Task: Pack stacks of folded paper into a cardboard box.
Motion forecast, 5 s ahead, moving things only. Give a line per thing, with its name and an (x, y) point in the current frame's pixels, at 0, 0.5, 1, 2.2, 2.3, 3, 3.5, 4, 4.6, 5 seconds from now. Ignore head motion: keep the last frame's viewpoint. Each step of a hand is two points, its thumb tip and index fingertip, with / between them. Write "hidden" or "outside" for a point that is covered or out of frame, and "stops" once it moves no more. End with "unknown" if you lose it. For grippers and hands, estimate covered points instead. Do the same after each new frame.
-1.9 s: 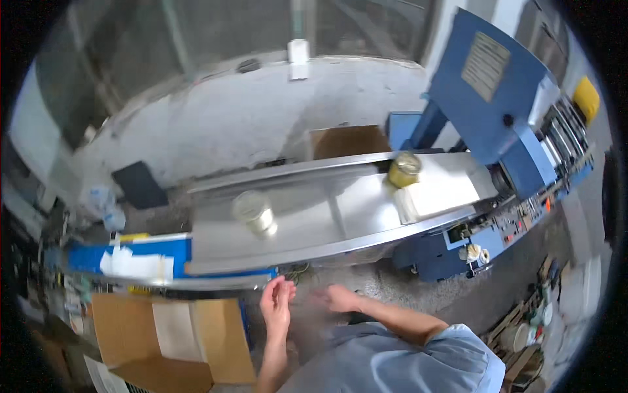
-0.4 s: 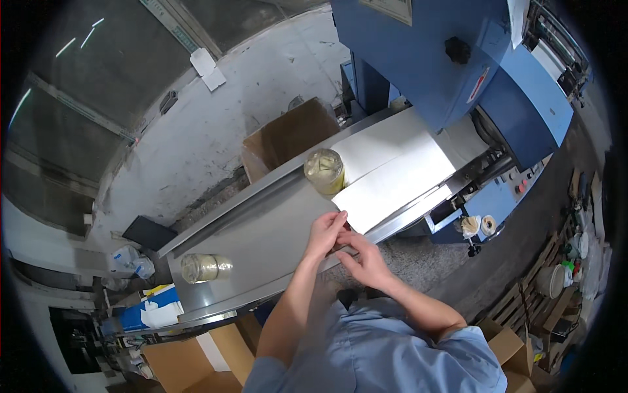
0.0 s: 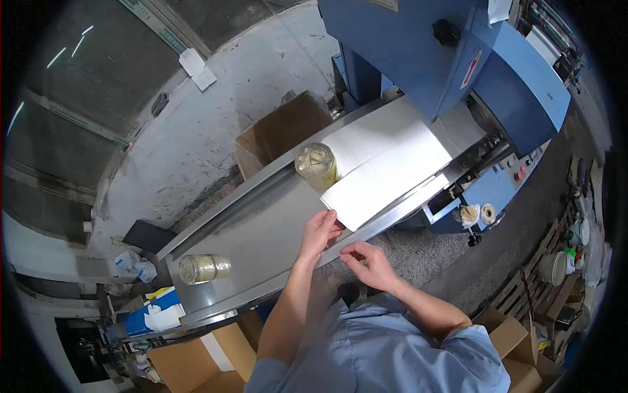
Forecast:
white paper napkin: hidden hidden (323, 211) (308, 234) (312, 237) (324, 230) (322, 234) (318, 233) stops
left hand: (333, 212)/(336, 214) (328, 213)/(335, 216) (323, 218)/(327, 220) (269, 225)/(281, 211) (275, 222)/(290, 210) (311, 233)/(321, 228) (314, 235)/(325, 231) (307, 236)/(318, 230) (312, 239)/(320, 231) (311, 240)/(318, 233)
right hand: (346, 257)/(346, 254) (342, 258)/(341, 253) (332, 256)/(331, 243) (338, 252)/(336, 229) (337, 251)/(333, 228) (332, 246)/(334, 222) (328, 245)/(338, 220) (335, 242)/(339, 224) stops

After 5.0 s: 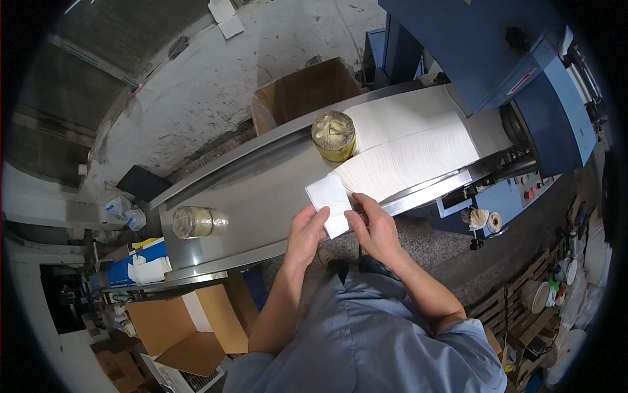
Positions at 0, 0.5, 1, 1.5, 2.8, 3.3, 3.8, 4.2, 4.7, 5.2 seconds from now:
white paper napkin: (331, 204) (325, 205) (321, 210) (321, 226) (316, 206) (320, 199) (320, 200) (322, 202) (322, 201) (327, 196)
left hand: (325, 209)/(334, 202) (319, 210)/(328, 202) (322, 217)/(321, 204) (314, 229)/(321, 228) (306, 203)/(309, 207) (308, 195)/(314, 195) (304, 198)/(310, 196) (306, 195)/(314, 191) (308, 199)/(316, 197) (179, 222)/(159, 220)

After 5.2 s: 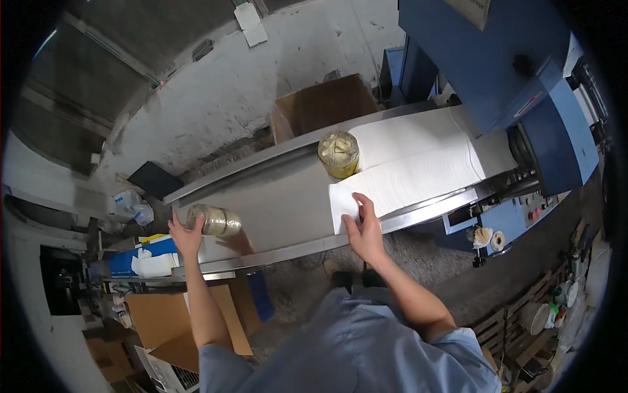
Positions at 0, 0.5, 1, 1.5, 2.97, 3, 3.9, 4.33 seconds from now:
silver tape-wrapped cylindrical weight: (214, 221) (297, 219) (332, 212) stops
white paper napkin: (342, 205) (354, 201) (341, 229) (299, 235) (296, 200) (296, 200) (303, 213) (302, 201)
left hand: (195, 216)/(176, 211) (291, 218)/(279, 201) (320, 223)/(334, 221) (279, 225)/(292, 218) (300, 223)/(309, 187) (299, 218)/(310, 189) (284, 195)/(294, 195) (284, 193)/(287, 188)
right hand: (348, 220)/(356, 199) (357, 214)/(367, 191) (346, 249)/(355, 213) (314, 260)/(304, 253) (309, 220)/(307, 212) (310, 220)/(309, 212) (319, 211)/(320, 177) (325, 202)/(321, 188)

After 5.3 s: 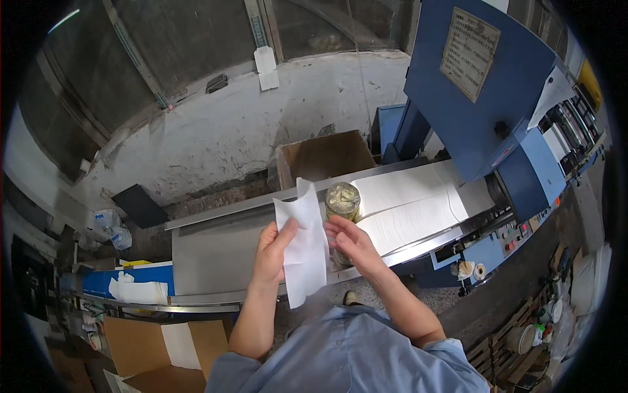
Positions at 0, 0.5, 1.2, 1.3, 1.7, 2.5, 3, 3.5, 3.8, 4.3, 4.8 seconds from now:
white paper napkin: (303, 243) (309, 244) (316, 225) (317, 223) (321, 242) (324, 240) (335, 234) (348, 240) (336, 237) (332, 233) (349, 257)
left hand: (289, 220)/(298, 217) (266, 222)/(277, 217) (260, 220)/(266, 212) (262, 222)/(267, 214) (270, 240)/(269, 234) (308, 228)/(313, 226) (299, 229)/(305, 223) (309, 243)/(313, 240) (298, 236)/(299, 230) (358, 277)/(357, 249) (331, 244)/(328, 224)
right hand: (336, 234)/(332, 220) (349, 225)/(341, 223) (373, 219)/(367, 217) (377, 222)/(372, 218) (391, 223)/(385, 226) (342, 242)/(339, 219) (379, 211)/(369, 214) (403, 204)/(391, 203) (403, 210)/(400, 204) (370, 236)/(356, 232) (369, 234)/(353, 233)

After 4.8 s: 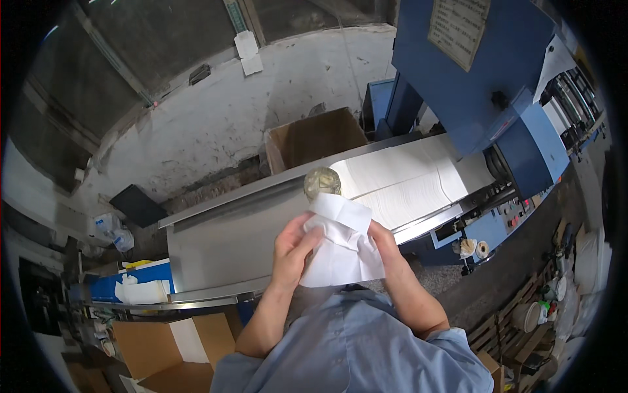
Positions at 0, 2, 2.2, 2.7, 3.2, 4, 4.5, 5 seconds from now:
yellow tape-wrapped cylindrical weight: (322, 185) (322, 185) (322, 185) (319, 189) (288, 205) (287, 205) (287, 205) (304, 186)
white paper napkin: (341, 244) (405, 123) (314, 132) hidden hidden hidden hidden hidden
white paper napkin: hidden hidden hidden hidden hidden hidden (270, 170) (304, 145)
left hand: (319, 232)/(315, 209) (292, 229)/(296, 224) (307, 222)/(294, 205) (333, 201)/(316, 169) (294, 198)/(286, 183) (305, 179)/(306, 179) (270, 192)/(269, 192) (308, 176)/(303, 171)
right hand: (360, 218)/(343, 217) (395, 137)/(394, 119) (334, 139)/(343, 115) (341, 209)/(333, 176) (338, 204)/(326, 178) (337, 208)/(328, 182) (336, 208)/(329, 180) (340, 185)/(342, 172)

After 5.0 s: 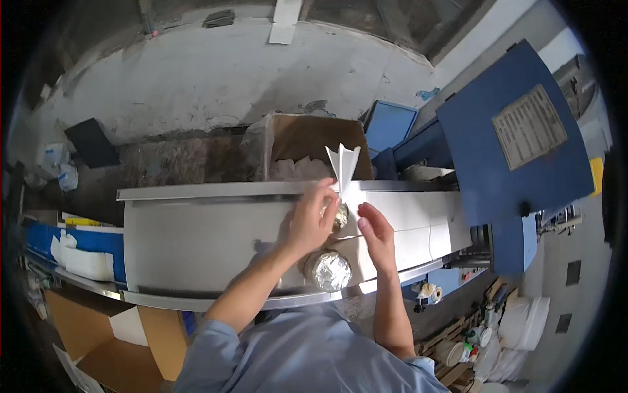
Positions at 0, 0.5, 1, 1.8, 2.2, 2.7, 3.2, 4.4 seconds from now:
white paper napkin: (342, 167) (340, 221) (361, 223) (325, 224) (330, 229) (323, 215) (311, 225) (315, 223)
left hand: (335, 203)/(332, 196) (342, 252)/(326, 216) (345, 248)/(340, 222) (279, 207)/(286, 200) (272, 203)/(271, 202) (254, 207)/(247, 203) (249, 194)/(251, 184) (259, 181)/(259, 173)
right hand: (362, 222)/(362, 204) (356, 221)/(345, 216) (369, 213)/(356, 205) (363, 238)/(372, 209) (370, 256)/(375, 220) (372, 244)/(390, 223) (345, 254)/(359, 224) (368, 242)/(372, 236)

